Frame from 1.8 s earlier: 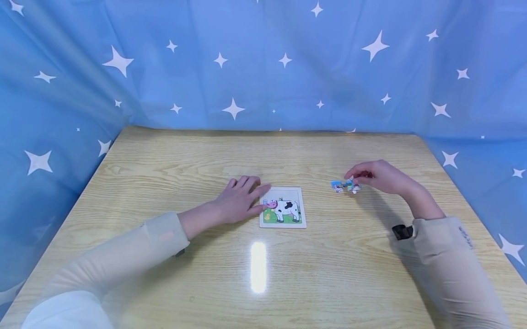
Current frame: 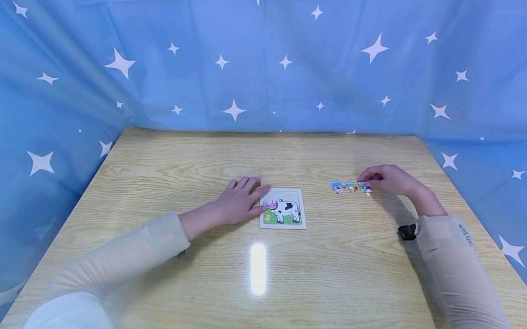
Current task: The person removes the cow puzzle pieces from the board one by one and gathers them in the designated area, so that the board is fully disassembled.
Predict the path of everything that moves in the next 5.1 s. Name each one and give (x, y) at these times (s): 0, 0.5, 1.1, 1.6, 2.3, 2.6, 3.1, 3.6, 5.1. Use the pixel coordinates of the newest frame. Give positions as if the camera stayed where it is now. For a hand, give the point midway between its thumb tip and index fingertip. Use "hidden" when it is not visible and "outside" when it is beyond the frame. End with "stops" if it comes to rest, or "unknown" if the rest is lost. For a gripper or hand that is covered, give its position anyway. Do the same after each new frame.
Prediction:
right hand: (369, 183) (370, 183) (370, 183) (358, 184) (335, 190) (327, 191) (316, 194) (307, 197) (282, 208)

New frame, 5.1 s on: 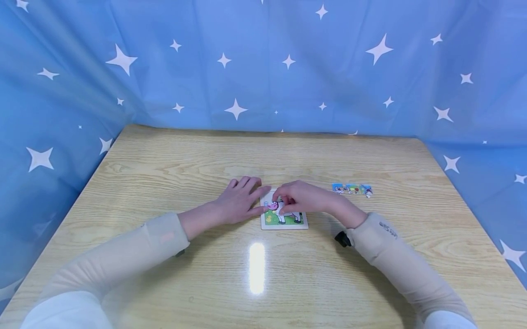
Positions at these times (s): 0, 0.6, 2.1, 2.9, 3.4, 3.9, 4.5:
pink cow face puzzle piece: (272, 206) (272, 206) (273, 206) (275, 208) (283, 204) (295, 202) (310, 201)
right hand: (283, 209) (282, 210) (281, 212) (284, 207) (292, 205) (303, 203) (320, 201)

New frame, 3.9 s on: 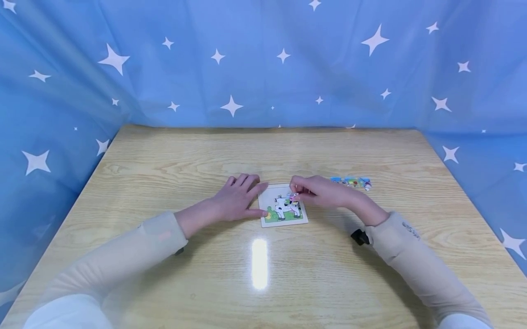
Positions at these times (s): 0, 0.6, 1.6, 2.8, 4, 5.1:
pink cow face puzzle piece: (294, 197) (309, 196) (331, 195) (341, 194) stops
right hand: (302, 198) (318, 195) (342, 193) (350, 191) (348, 193) (348, 196)

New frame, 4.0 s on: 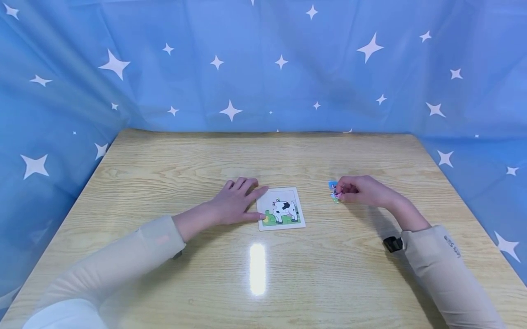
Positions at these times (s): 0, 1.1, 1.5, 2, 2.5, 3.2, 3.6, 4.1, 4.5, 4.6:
right hand: (346, 197) (346, 199) (347, 199) (347, 199) (335, 199) (315, 199) (306, 198) (297, 200) (291, 204) (289, 205)

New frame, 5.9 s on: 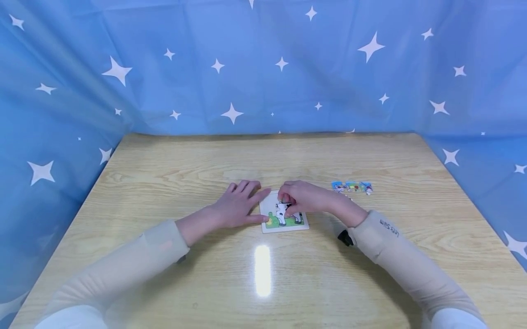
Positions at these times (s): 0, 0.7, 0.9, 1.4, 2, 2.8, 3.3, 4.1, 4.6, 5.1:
white cow torso puzzle piece: (282, 209) (282, 208) (283, 208) (287, 210) (298, 203) (321, 199) (339, 197) (356, 198) (361, 199) (360, 200)
right hand: (288, 210) (289, 209) (290, 206) (292, 205) (305, 199) (329, 194) (346, 192) (364, 191) stops

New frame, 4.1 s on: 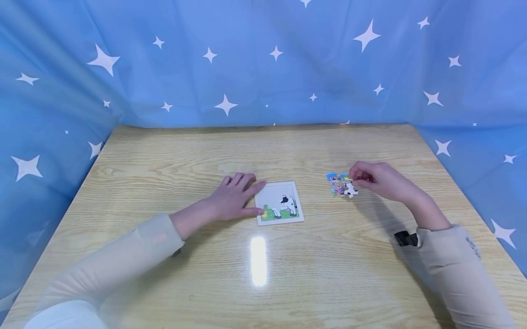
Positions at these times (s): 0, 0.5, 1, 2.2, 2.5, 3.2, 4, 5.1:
right hand: (359, 182) (364, 183) (361, 184) (360, 184) (356, 186) (334, 191) (316, 195) (296, 201)

